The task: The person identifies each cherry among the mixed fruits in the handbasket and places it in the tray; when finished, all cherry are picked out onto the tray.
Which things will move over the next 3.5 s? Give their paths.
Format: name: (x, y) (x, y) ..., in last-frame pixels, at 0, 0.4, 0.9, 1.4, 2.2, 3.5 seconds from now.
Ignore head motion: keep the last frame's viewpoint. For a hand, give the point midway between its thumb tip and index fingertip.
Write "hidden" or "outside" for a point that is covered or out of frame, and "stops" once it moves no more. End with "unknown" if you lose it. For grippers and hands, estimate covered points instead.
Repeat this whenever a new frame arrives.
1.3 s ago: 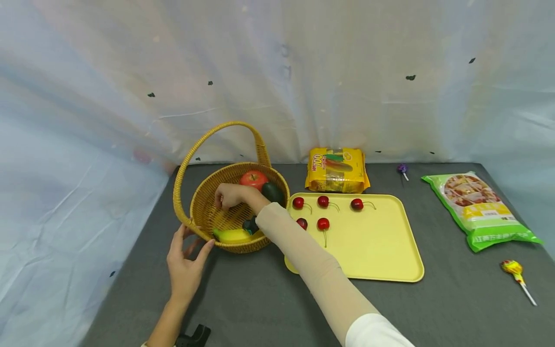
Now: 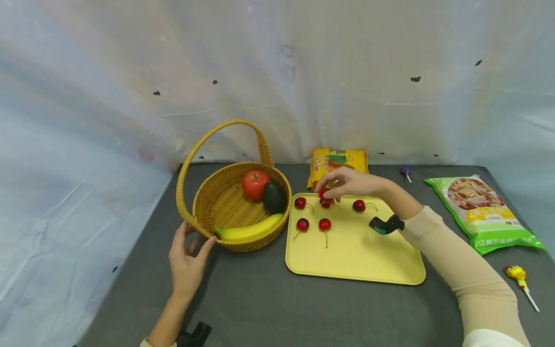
red cherry with stem: (324, 193) (351, 208) (355, 219) (355, 220) stops
right hand: (317, 196) (344, 213) (350, 222) stops

